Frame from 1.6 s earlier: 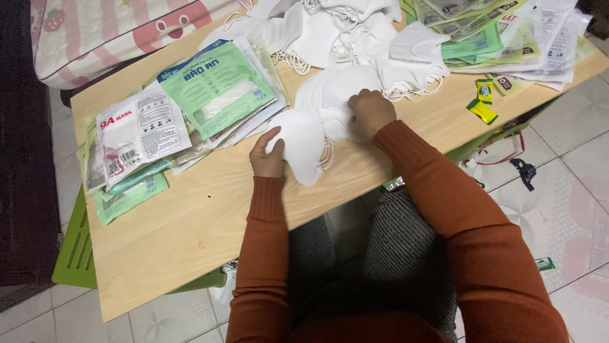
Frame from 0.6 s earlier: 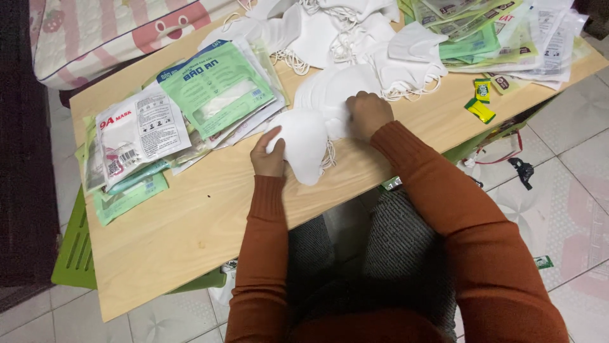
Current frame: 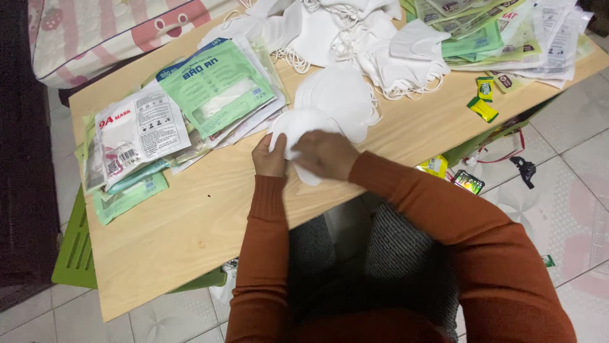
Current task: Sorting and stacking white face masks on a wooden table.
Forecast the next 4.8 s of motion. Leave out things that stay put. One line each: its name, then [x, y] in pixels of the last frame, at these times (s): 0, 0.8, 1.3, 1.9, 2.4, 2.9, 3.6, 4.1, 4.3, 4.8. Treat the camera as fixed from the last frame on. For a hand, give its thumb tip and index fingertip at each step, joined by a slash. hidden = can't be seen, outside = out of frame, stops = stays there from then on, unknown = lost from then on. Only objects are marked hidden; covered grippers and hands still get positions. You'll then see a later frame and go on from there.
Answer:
white face mask: [341, 98] [336, 97] [340, 89] [297, 147] [299, 145] [299, 145] hidden hidden hidden hidden
white face mask: hidden hidden hidden [332, 96] [332, 96] [326, 98] [302, 142] [302, 142] hidden hidden
white face mask: hidden hidden hidden hidden hidden hidden [336, 96] [331, 89] [297, 129] [301, 141]
left hand: [286, 133]/[285, 129] [279, 142]/[279, 132] [276, 140]/[277, 131] [277, 141]/[278, 140] [277, 143]/[274, 142] [282, 135]/[277, 137] [285, 141]/[285, 126] [282, 130]/[280, 125] [293, 132]/[287, 127] [281, 140]/[280, 127]
right hand: [299, 161]/[294, 149] [349, 118]/[348, 107] [346, 103]/[344, 96] [335, 119]/[332, 105] [340, 117]/[340, 104] [333, 100]/[333, 97] [349, 115]/[348, 105] [335, 114]/[337, 112] [307, 150]/[307, 146] [353, 117]/[355, 114]

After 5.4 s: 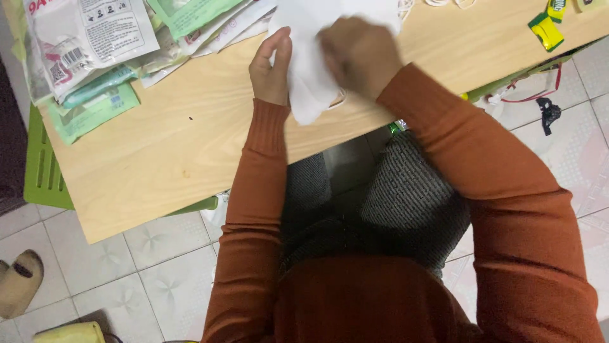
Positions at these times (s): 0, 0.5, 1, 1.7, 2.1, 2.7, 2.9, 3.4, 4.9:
white face mask: hidden [354, 12] [345, 7] [309, 58] [309, 58] hidden hidden hidden hidden
white face mask: hidden hidden hidden [356, 11] [336, 20] [303, 34] [307, 62] stops
left hand: [286, 38]/[291, 43] [286, 52]/[278, 28] [283, 36]/[290, 35] [288, 50]/[271, 25] [285, 49]/[289, 41] [279, 43]/[284, 38] [278, 45]/[278, 40] [278, 52]/[281, 37] [278, 51]/[273, 37]
right hand: [330, 50]/[336, 55] [377, 28]/[381, 24] [366, 27]/[360, 25] [380, 30]/[385, 18] unknown

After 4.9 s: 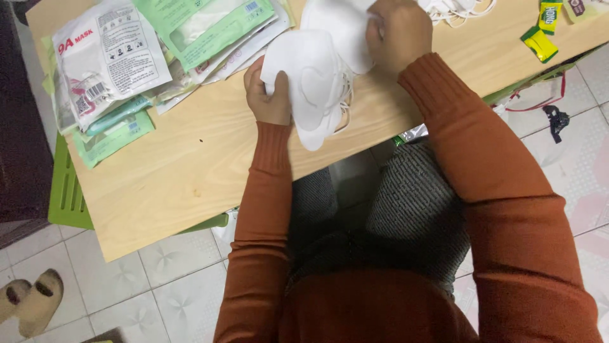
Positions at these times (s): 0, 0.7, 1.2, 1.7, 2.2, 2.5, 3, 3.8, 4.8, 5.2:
white face mask: [344, 27] [296, 72] [298, 71] [298, 71] hidden hidden hidden hidden hidden hidden
white face mask: hidden [339, 15] [341, 22] [338, 23] [298, 66] [295, 70] [295, 70] hidden hidden hidden
white face mask: hidden hidden hidden hidden [337, 14] [337, 14] [342, 18] [301, 67] [293, 67] [293, 67]
white face mask: hidden hidden hidden hidden hidden hidden hidden [333, 3] [338, 14] [350, 8]
left hand: [280, 74]/[275, 61] [269, 69]/[276, 77] [275, 71]/[278, 73] [270, 70]/[269, 73] [280, 68]/[278, 66] [272, 77]/[249, 53] [272, 76]/[277, 60] [270, 70]/[273, 68] [272, 73]/[275, 60] [273, 71]/[276, 58]
right hand: [375, 24]/[372, 19] [346, 52]/[346, 38] [356, 58]/[356, 42] [366, 41]/[362, 37] [317, 76]/[315, 72] [349, 48]/[346, 36] [367, 44]/[357, 43] [343, 41]/[334, 41] [357, 55]/[350, 53] [385, 13]/[380, 3]

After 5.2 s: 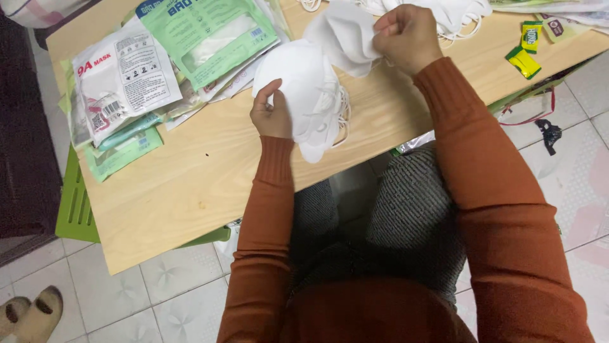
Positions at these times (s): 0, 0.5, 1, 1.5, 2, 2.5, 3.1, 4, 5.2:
stack of white face masks: [309, 105] [309, 105] [320, 103] [299, 84] [348, 58] stops
white face mask: [348, 36] [308, 80] [306, 76] [256, 90] [279, 105] [299, 117] hidden hidden hidden
white face mask: hidden hidden hidden hidden [329, 39] [310, 30] [298, 110] stops
white face mask: hidden hidden hidden hidden hidden hidden [347, 37] [338, 44] [328, 40]
left hand: [277, 93]/[280, 81] [276, 84]/[287, 86] [267, 95]/[269, 87] [226, 115]/[230, 117] [246, 103]/[245, 91] [279, 98]/[280, 85] [275, 99]/[262, 84] [269, 101]/[266, 91] [268, 95]/[270, 91]
right hand: [381, 40]/[375, 31] [321, 96]/[317, 87] [345, 60]/[347, 42] [290, 91]/[306, 37] [335, 43]/[325, 29] [319, 36]/[326, 19] [333, 58]/[331, 51] [349, 67]/[348, 63] [331, 73]/[326, 66]

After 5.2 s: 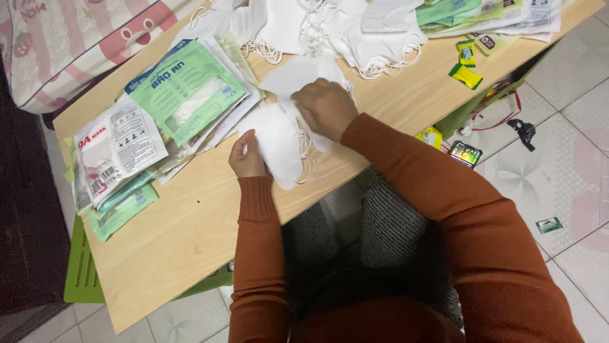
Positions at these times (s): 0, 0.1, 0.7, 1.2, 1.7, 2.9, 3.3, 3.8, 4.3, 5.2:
white face mask: [293, 82] [275, 102] [273, 142] [273, 142] hidden hidden hidden hidden hidden hidden
white face mask: hidden [315, 77] [306, 85] [301, 75] [271, 135] [277, 140] hidden hidden hidden hidden
white face mask: hidden hidden hidden hidden [311, 87] [302, 77] [279, 138] [282, 144] [282, 144] hidden
white face mask: hidden hidden hidden hidden hidden hidden [311, 79] [311, 92] [290, 80] [282, 139]
left hand: [250, 135]/[251, 131] [241, 131]/[254, 131] [253, 140]/[248, 131] [253, 139]/[251, 131] [254, 136]/[245, 128] [256, 136]/[255, 128] [257, 130]/[259, 131] [263, 135]/[262, 126] [244, 124]/[261, 126] [263, 133]/[261, 124]
right hand: [300, 108]/[294, 103] [288, 124]/[283, 120] [317, 135]/[308, 123] [301, 94]/[298, 91] [281, 147]/[276, 138] [320, 65]/[320, 57] [287, 116]/[283, 104] [330, 92]/[333, 77] [303, 75]/[317, 77] [338, 76]/[337, 57]

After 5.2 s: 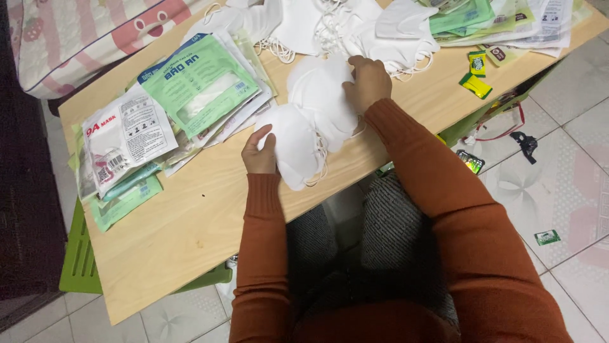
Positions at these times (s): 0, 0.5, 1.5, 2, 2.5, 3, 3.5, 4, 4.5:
white face mask: [326, 93] [293, 118] [290, 149] [290, 149] [290, 149] hidden hidden hidden hidden
white face mask: hidden hidden [328, 98] [322, 82] [297, 105] [278, 143] [291, 144] stops
left hand: [272, 136]/[270, 127] [254, 123]/[269, 127] [271, 135]/[268, 125] [260, 124]/[271, 126] [242, 125]/[269, 125] [245, 123]/[268, 119] [266, 132]/[270, 130] [273, 135]/[256, 120] [274, 134]/[276, 134]
right hand: [349, 84]/[350, 64] [310, 96]/[313, 88] [343, 82]/[341, 76] [334, 63]/[337, 54] [301, 89]/[301, 82] [283, 136]/[280, 125] [341, 88]/[352, 66] stops

